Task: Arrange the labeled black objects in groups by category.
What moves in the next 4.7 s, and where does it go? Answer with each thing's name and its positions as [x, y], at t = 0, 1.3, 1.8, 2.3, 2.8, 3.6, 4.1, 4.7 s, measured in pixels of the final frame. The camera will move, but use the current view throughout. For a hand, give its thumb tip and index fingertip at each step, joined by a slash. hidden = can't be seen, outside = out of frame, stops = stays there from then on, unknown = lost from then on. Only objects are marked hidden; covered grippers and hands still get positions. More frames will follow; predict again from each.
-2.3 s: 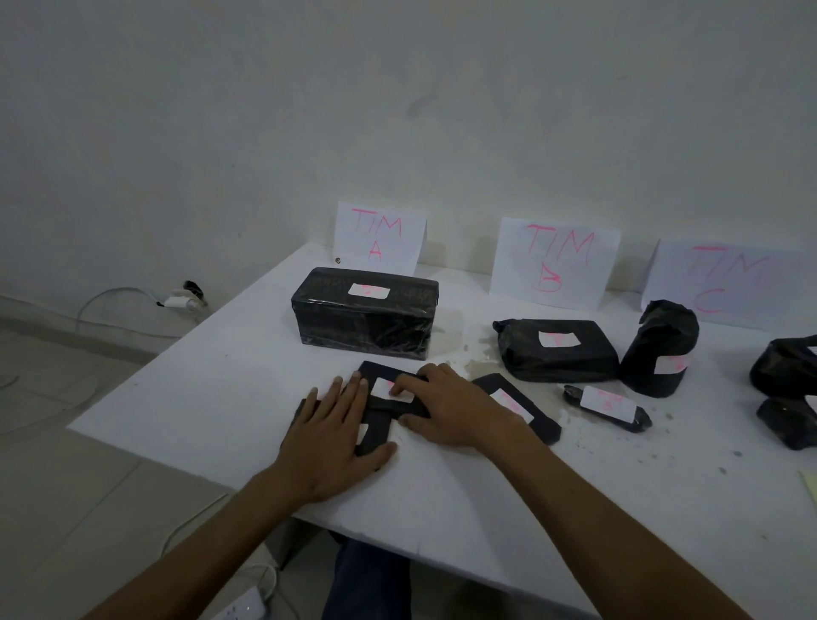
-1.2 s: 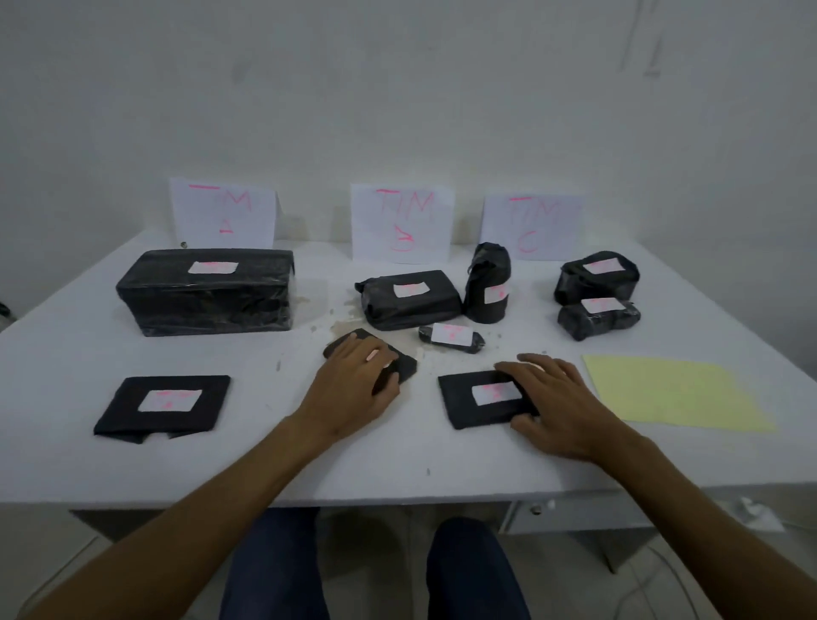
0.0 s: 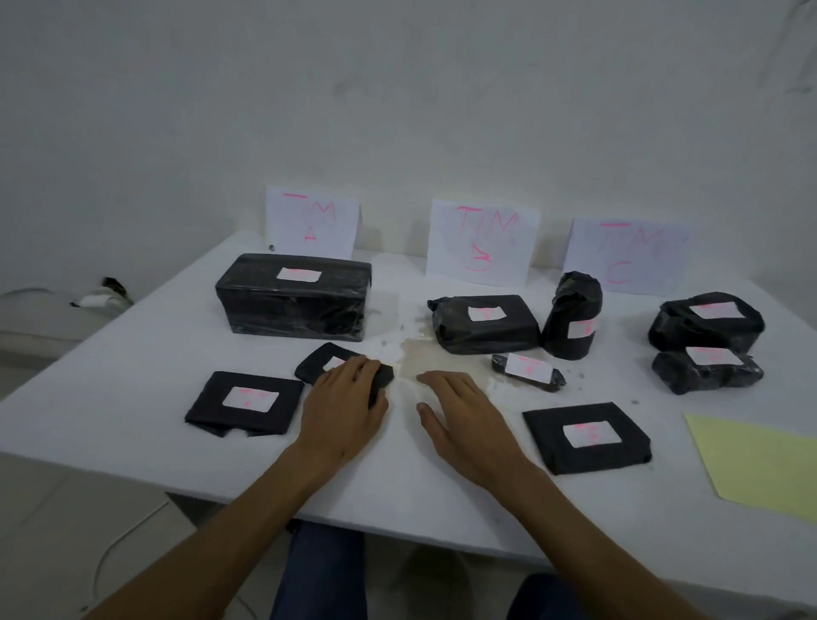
flat black packet with notched edge: [246, 403] [246, 403] [246, 403] [246, 403] [182, 394] [236, 377] [262, 345] [268, 344]
small flat rounded black packet: [342, 368] [285, 353] [285, 353] [286, 353] [249, 342] [221, 332] [212, 331] [195, 330]
large black wrapped box: [296, 295] [261, 280] stops
left hand: [379, 392]/[374, 370] [245, 299]/[205, 273] [236, 291]/[193, 271] [279, 354]/[258, 328] [267, 341]/[240, 331] [210, 336]/[195, 314] [215, 343]/[220, 325] [223, 347]/[218, 324]
right hand: [423, 403]/[422, 378] [317, 324]/[322, 306] [306, 312]/[322, 291] [313, 356]/[326, 347] [236, 390]/[256, 367] [246, 404]/[272, 352] [257, 363]/[304, 329] [266, 367]/[302, 329]

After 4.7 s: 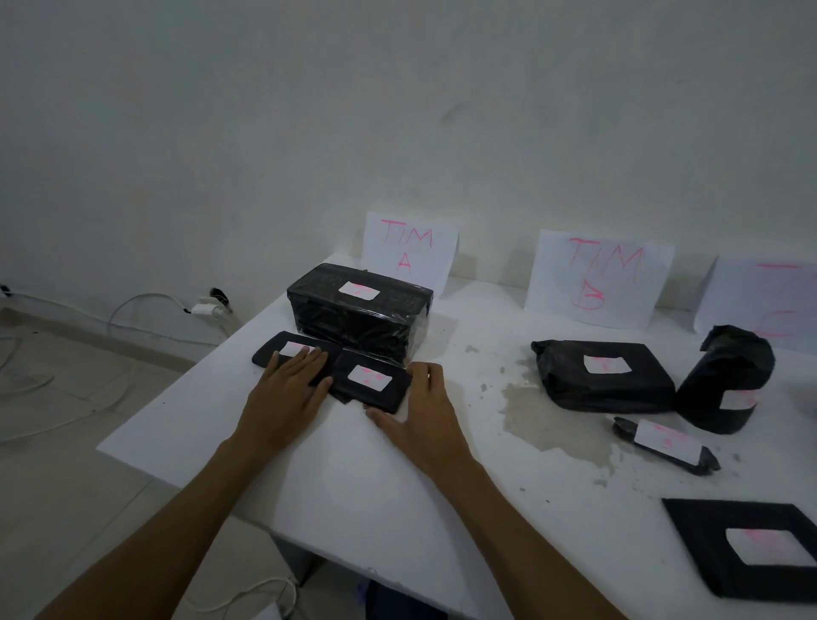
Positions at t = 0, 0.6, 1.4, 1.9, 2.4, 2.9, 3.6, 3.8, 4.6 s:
medium black rectangular package: [604, 375] [604, 375] [604, 357] [590, 354] [560, 354] stops
black wrapped cylinder: [725, 380] [725, 380] [738, 379] [701, 368] [658, 356] [651, 355] stops
small slim black package: [666, 444] [666, 444] [666, 444] [666, 444] [666, 444] [667, 443] [607, 420] [599, 416] [592, 417]
left hand: [327, 380]/[321, 353] [529, 425]/[530, 410] [585, 382]/[590, 351] [547, 369]/[567, 343] [507, 360]/[532, 341] [557, 388]/[563, 367] [592, 415]/[587, 402] [589, 416]/[579, 402] [593, 419]/[577, 408]
right hand: [369, 408]/[405, 368] [591, 419]/[592, 423] [706, 421]/[789, 352] [677, 396]/[714, 377] [642, 384]/[671, 363] [669, 429]/[693, 419] [607, 436]/[615, 413] [600, 425]/[603, 409] [594, 414]/[596, 415]

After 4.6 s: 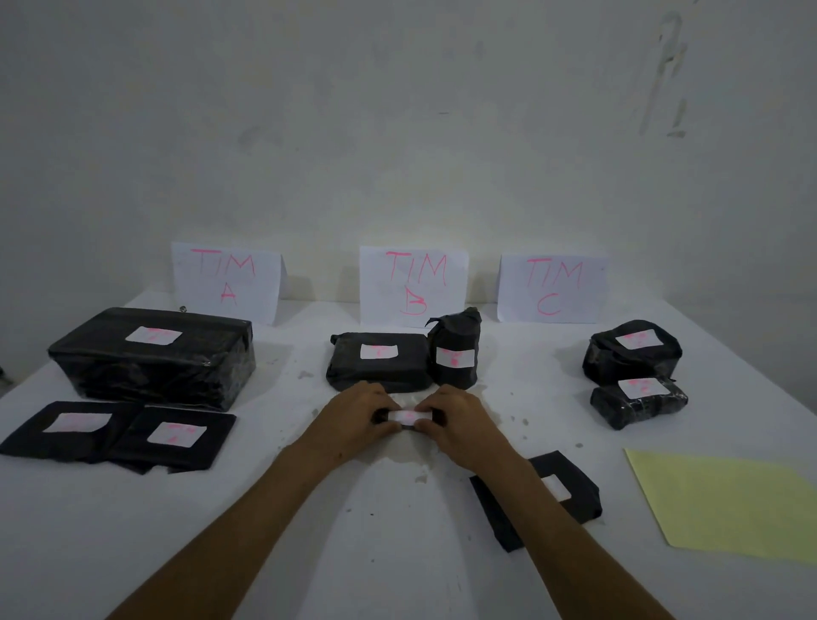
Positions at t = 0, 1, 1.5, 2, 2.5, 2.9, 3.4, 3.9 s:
flat black packet with label: [543, 496] [543, 496] [559, 497] [561, 436] [549, 390] [550, 380] [545, 369] [553, 370]
small slim black package: [410, 418] [399, 402] [387, 402] stops
left hand: [410, 419]/[401, 411] [386, 414]/[387, 383] [573, 533]/[539, 466] [565, 454]/[537, 418] [557, 406]/[520, 373] [544, 402]/[521, 358] [545, 389]/[515, 370] [541, 389]/[525, 361]
right hand: [405, 415]/[415, 415] [425, 403]/[436, 382] [620, 374]/[615, 366] [638, 431]/[686, 382] [628, 425]/[673, 381] [636, 429]/[670, 363] [637, 429]/[653, 356] [634, 427]/[678, 367]

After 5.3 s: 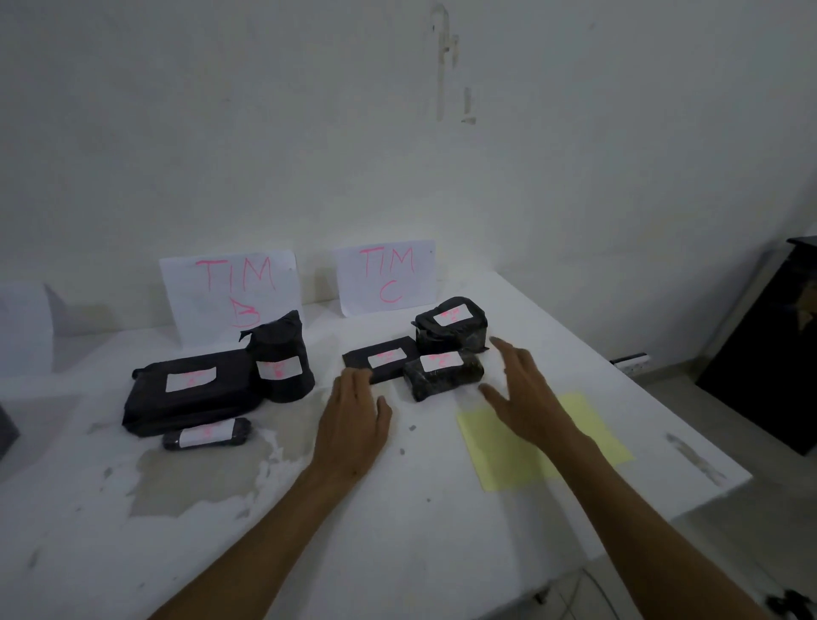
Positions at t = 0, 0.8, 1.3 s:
yellow paper sheet: [539, 442] [530, 455] [589, 423]
left hand: [379, 400]/[371, 379] [487, 489]/[465, 431] [516, 468]/[503, 418]
right hand: [483, 386]/[493, 339] [517, 434]/[551, 402] [558, 444]/[572, 418]

